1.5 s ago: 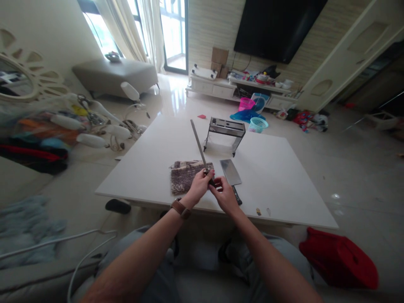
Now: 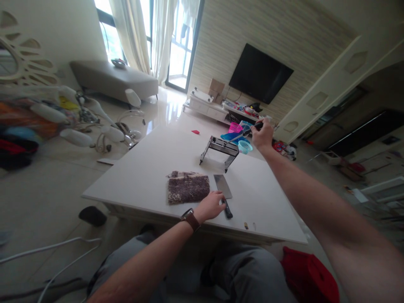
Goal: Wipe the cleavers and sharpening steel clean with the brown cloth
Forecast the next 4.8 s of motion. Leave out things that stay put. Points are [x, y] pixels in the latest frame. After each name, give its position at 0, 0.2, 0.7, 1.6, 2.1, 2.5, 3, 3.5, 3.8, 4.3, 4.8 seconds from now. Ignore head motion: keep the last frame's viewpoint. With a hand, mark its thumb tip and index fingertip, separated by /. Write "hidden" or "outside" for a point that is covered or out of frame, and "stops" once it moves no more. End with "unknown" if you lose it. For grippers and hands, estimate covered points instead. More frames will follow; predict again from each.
black-handled sharpening steel: [243, 134] [243, 131] [229, 137] [225, 144] stops
black-handled cleaver: [223, 189] [223, 189] [223, 189] [224, 190] [232, 184] [231, 199] [223, 185] [202, 168] [225, 152] [245, 137] [242, 139]
left hand: [225, 205]/[227, 203] [226, 205]/[228, 203] [225, 203]/[227, 202] [223, 203]/[221, 202] [217, 186]/[219, 185] [224, 186]/[226, 183] [225, 189]/[224, 183] [205, 166]/[192, 160] [225, 147]/[212, 137] [249, 132]/[255, 121] [245, 133]/[252, 123]
right hand: [250, 125]/[255, 123] [250, 122]/[258, 117] [230, 127]/[234, 125] [224, 212]/[229, 212] [246, 192]/[247, 191] [246, 181]/[245, 175] [227, 186]/[219, 181] [220, 193]/[219, 193] [203, 214]/[201, 210] [206, 213]/[203, 208] [205, 209]/[201, 205]

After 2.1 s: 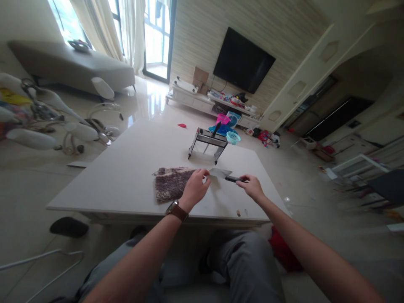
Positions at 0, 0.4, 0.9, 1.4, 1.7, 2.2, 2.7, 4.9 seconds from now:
black-handled cleaver: [223, 175] [223, 191] [213, 178] [191, 161] [215, 142] [235, 127] [231, 129] [218, 148]
left hand: [208, 179]/[210, 178] [215, 178]/[217, 175] [216, 181]/[214, 175] [193, 160]/[178, 153] [213, 138]/[197, 127] [237, 121]/[242, 108] [233, 122]/[240, 111] [214, 189]/[219, 182]
right hand: [236, 182]/[238, 180] [236, 171]/[235, 165] [218, 178]/[209, 174] [212, 186]/[211, 185] [196, 209]/[194, 205] [199, 207]/[195, 202] [197, 204]/[193, 199] unknown

